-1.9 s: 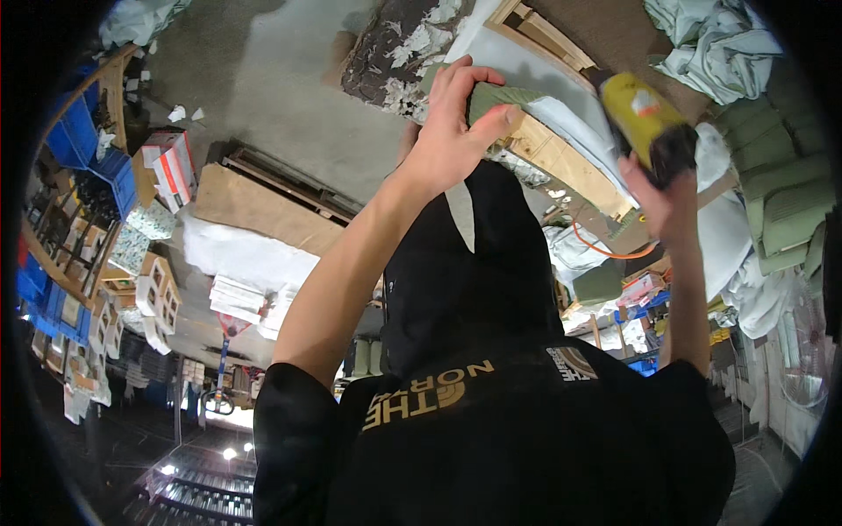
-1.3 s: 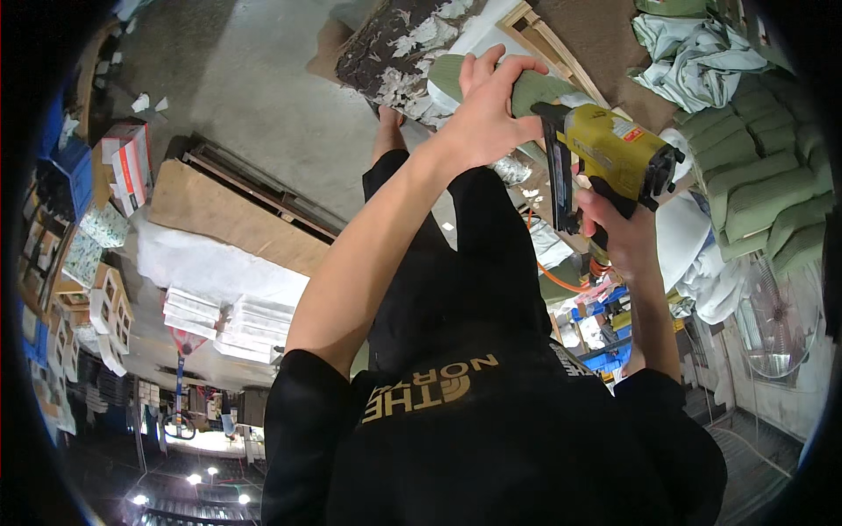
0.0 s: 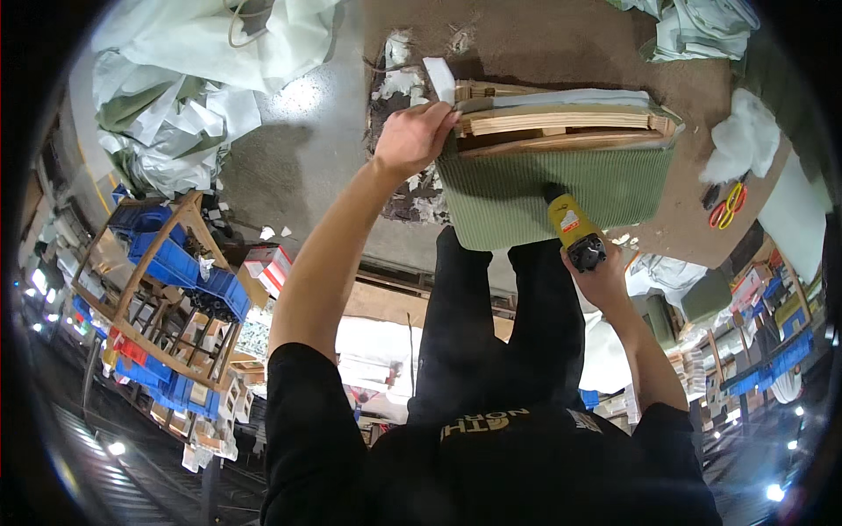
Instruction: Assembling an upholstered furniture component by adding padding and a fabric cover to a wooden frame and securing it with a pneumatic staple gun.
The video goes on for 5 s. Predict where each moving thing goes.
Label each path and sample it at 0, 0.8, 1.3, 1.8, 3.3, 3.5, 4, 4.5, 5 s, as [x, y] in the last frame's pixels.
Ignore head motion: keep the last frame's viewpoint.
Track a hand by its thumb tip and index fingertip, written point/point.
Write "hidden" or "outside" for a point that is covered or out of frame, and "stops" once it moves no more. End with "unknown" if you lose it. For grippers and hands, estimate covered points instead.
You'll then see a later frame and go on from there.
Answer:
wooden panel with green ribbed cover: [553, 184] [545, 175] [543, 173] [556, 179] [581, 187] [572, 177] [564, 171] [550, 173] [541, 185]
yellow pneumatic staple gun: [574, 229] [509, 176] [534, 190] [506, 180] [657, 174] [660, 172] [688, 188] [667, 174] [666, 181]
left hand: [454, 118]/[444, 118] [473, 110]/[460, 118] [460, 152]/[453, 121] [479, 184]/[480, 154] [635, 106]/[621, 103] [639, 106]/[625, 105] [634, 142]/[654, 119] [616, 172]/[635, 148] [444, 203]/[418, 191]
right hand: [568, 260]/[581, 224] [490, 210]/[512, 184] [503, 225]/[521, 211] [485, 217]/[505, 199] [656, 206]/[663, 181] [654, 201]/[662, 182] [673, 203]/[671, 207] [655, 196]/[664, 185] [649, 188]/[652, 205]

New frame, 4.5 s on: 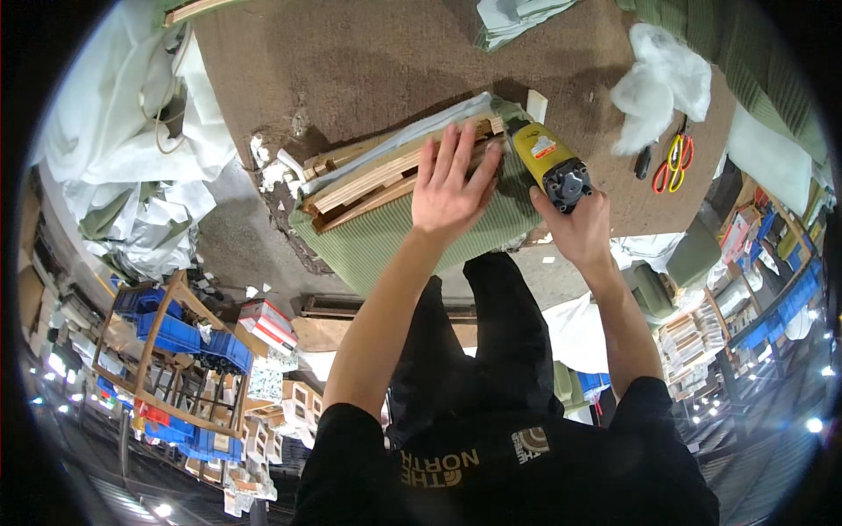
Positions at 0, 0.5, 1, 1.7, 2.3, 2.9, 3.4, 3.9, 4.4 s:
wooden panel with green ribbed cover: [410, 210] [423, 216] [434, 295] [433, 306] [432, 313] [426, 285] [429, 293] [436, 290] [433, 284]
yellow pneumatic staple gun: [550, 164] [567, 166] [577, 223] [527, 184] [539, 201] [539, 201] [539, 201] [539, 201] [525, 157]
left hand: [490, 182]/[499, 151] [344, 256]/[330, 246] [342, 294]/[339, 296] [427, 254]/[403, 263] [426, 243]/[414, 252] [428, 190]/[413, 209] [433, 217]/[421, 230] [475, 236]/[448, 219] [467, 231]/[435, 229]
right hand: [534, 197]/[549, 178] [542, 182]/[559, 196] [553, 251]/[573, 241] [519, 193]/[538, 144] [433, 247]/[446, 244] [435, 179]/[445, 179] [445, 217]/[456, 214] [451, 192]/[462, 189] [509, 149]/[528, 114]

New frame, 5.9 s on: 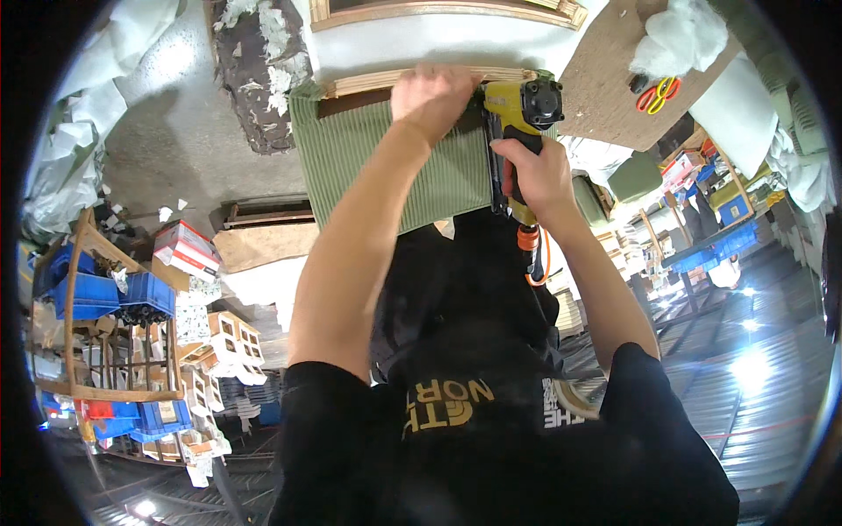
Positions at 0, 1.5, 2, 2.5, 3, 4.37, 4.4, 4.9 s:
wooden panel with green ribbed cover: [428, 164] [402, 157] [381, 163] [396, 158] [458, 137] [526, 106] [526, 130] [450, 165]
yellow pneumatic staple gun: [521, 125] [426, 132] [366, 137] [393, 113] [660, 126] [593, 70] stops
left hand: [479, 83]/[453, 81] [351, 110]/[311, 90] [332, 89]/[317, 90] [359, 210]/[340, 187] [305, 167]/[274, 131] [455, 182]/[477, 166] [466, 216]/[486, 203] [451, 225]/[450, 222]
right hand: [498, 143]/[506, 162] [398, 152]/[415, 179] [343, 159]/[364, 178] [374, 133]/[402, 144] [642, 138]/[639, 140] [575, 188]/[598, 156] [546, 220]/[559, 188] [494, 211]/[488, 199]

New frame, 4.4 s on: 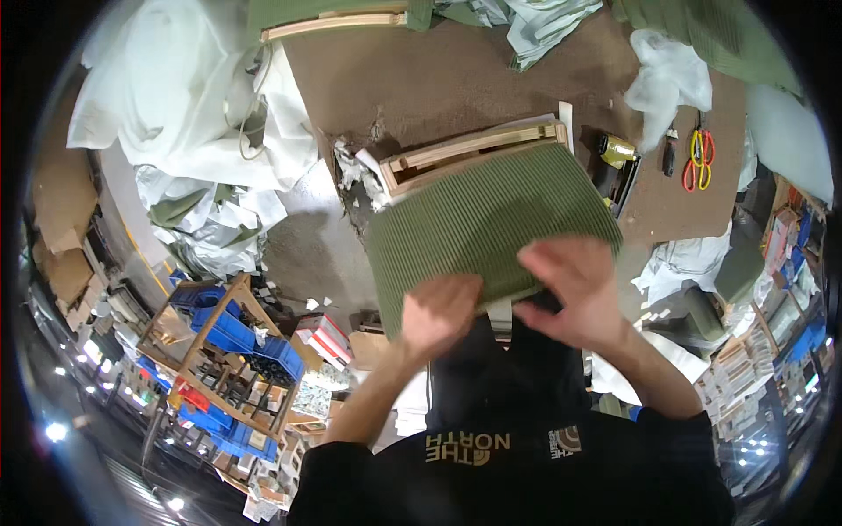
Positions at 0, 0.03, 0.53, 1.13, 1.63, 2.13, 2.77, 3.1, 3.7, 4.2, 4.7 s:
wooden panel with green ribbed cover: [489, 230] [497, 247] [494, 285] [497, 296] [504, 294] [506, 287] [509, 292] [513, 214] [491, 201] [501, 208] [499, 222]
yellow pneumatic staple gun: [614, 166] [614, 166] [614, 166] [614, 166] [614, 166] [614, 166] [614, 166] [614, 166] [597, 224] [567, 300] [524, 322]
left hand: [462, 291]/[469, 278] [471, 314]/[479, 303] [497, 333]/[495, 329] [505, 350]/[498, 344] [509, 348]/[504, 346] [521, 333]/[527, 300] [520, 348]/[524, 307] [507, 274]/[477, 228] [477, 266]/[447, 219] [492, 261]/[464, 210] [497, 277]/[485, 211]
right hand: [546, 282]/[546, 250] [526, 312]/[517, 283] [535, 320]/[528, 311] [522, 353]/[523, 331] [530, 342]/[530, 336] [524, 353]/[526, 343] [576, 284]/[583, 267] [565, 167]/[557, 166] [593, 171]/[625, 164] [544, 332]/[553, 317] [522, 354]/[528, 321]

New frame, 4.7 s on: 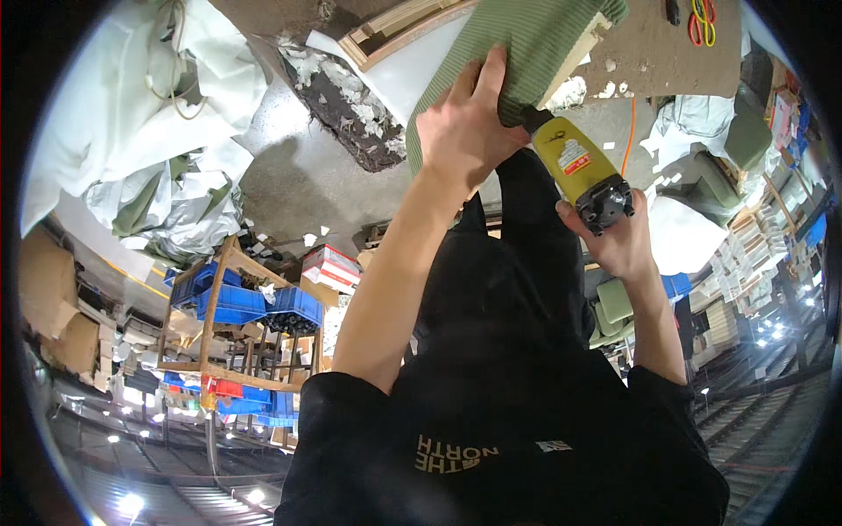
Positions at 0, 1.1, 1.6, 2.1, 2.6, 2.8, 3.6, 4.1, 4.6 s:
wooden panel with green ribbed cover: [513, 59] [519, 90] [530, 100] [509, 75] [505, 80] [506, 82] [510, 89] [489, 102] [478, 98]
yellow pneumatic staple gun: [579, 171] [543, 164] [578, 150] [519, 143] [545, 152] [584, 188] [511, 223] [508, 149] [507, 136]
left hand: [524, 127]/[491, 49] [475, 177]/[460, 131] [443, 87]/[434, 75] [465, 163]/[459, 114] [473, 165]/[483, 126] [485, 171]/[487, 126] [483, 188]/[484, 124] [408, 159]/[421, 136] [444, 196]/[425, 141]
right hand: [581, 215]/[577, 173] [495, 194]/[499, 196] [519, 191]/[506, 199] [463, 185]/[453, 195] [520, 197]/[539, 167] [549, 214]/[553, 213] [505, 250]/[522, 233] [471, 179]/[503, 153] [467, 176]/[460, 162]

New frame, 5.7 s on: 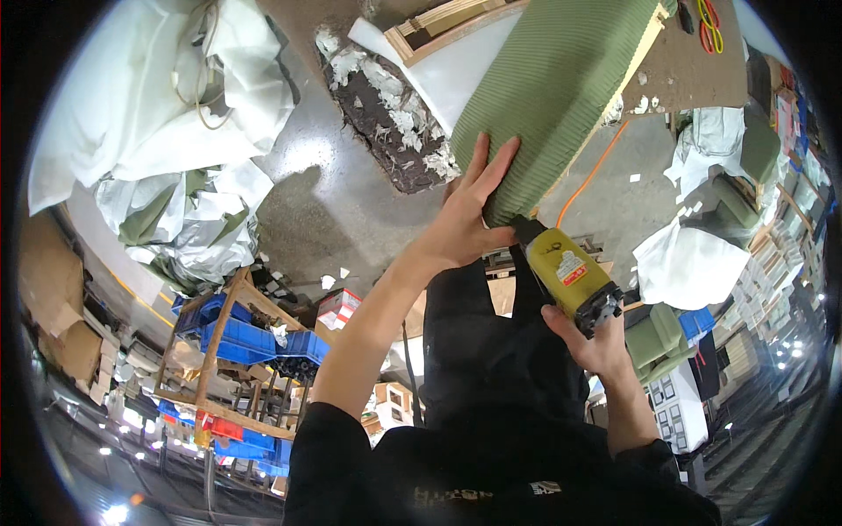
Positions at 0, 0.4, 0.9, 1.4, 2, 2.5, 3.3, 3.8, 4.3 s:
wooden panel with green ribbed cover: [553, 95] [549, 96] [551, 86] [559, 69] [592, 82] [612, 45] [628, 35] [642, 59] [661, 98]
yellow pneumatic staple gun: [571, 276] [563, 274] [600, 258] [678, 80] [670, 39] [704, 35] [710, 70] [682, 56] [728, 107]
left hand: [516, 237]/[504, 142] [505, 237]/[502, 138] [448, 176]/[473, 146] [563, 169]/[524, 125] [554, 81]/[520, 51] outside [670, 63]/[666, 44] [663, 56]/[658, 38] [612, 18]/[613, 32]
right hand: [548, 312]/[558, 290] [554, 309]/[561, 277] [592, 285]/[600, 256] [655, 110]/[654, 93] [644, 51]/[640, 70] [678, 63]/[670, 79] [682, 78]/[664, 89] [668, 69]/[660, 88] [704, 129]/[696, 147]

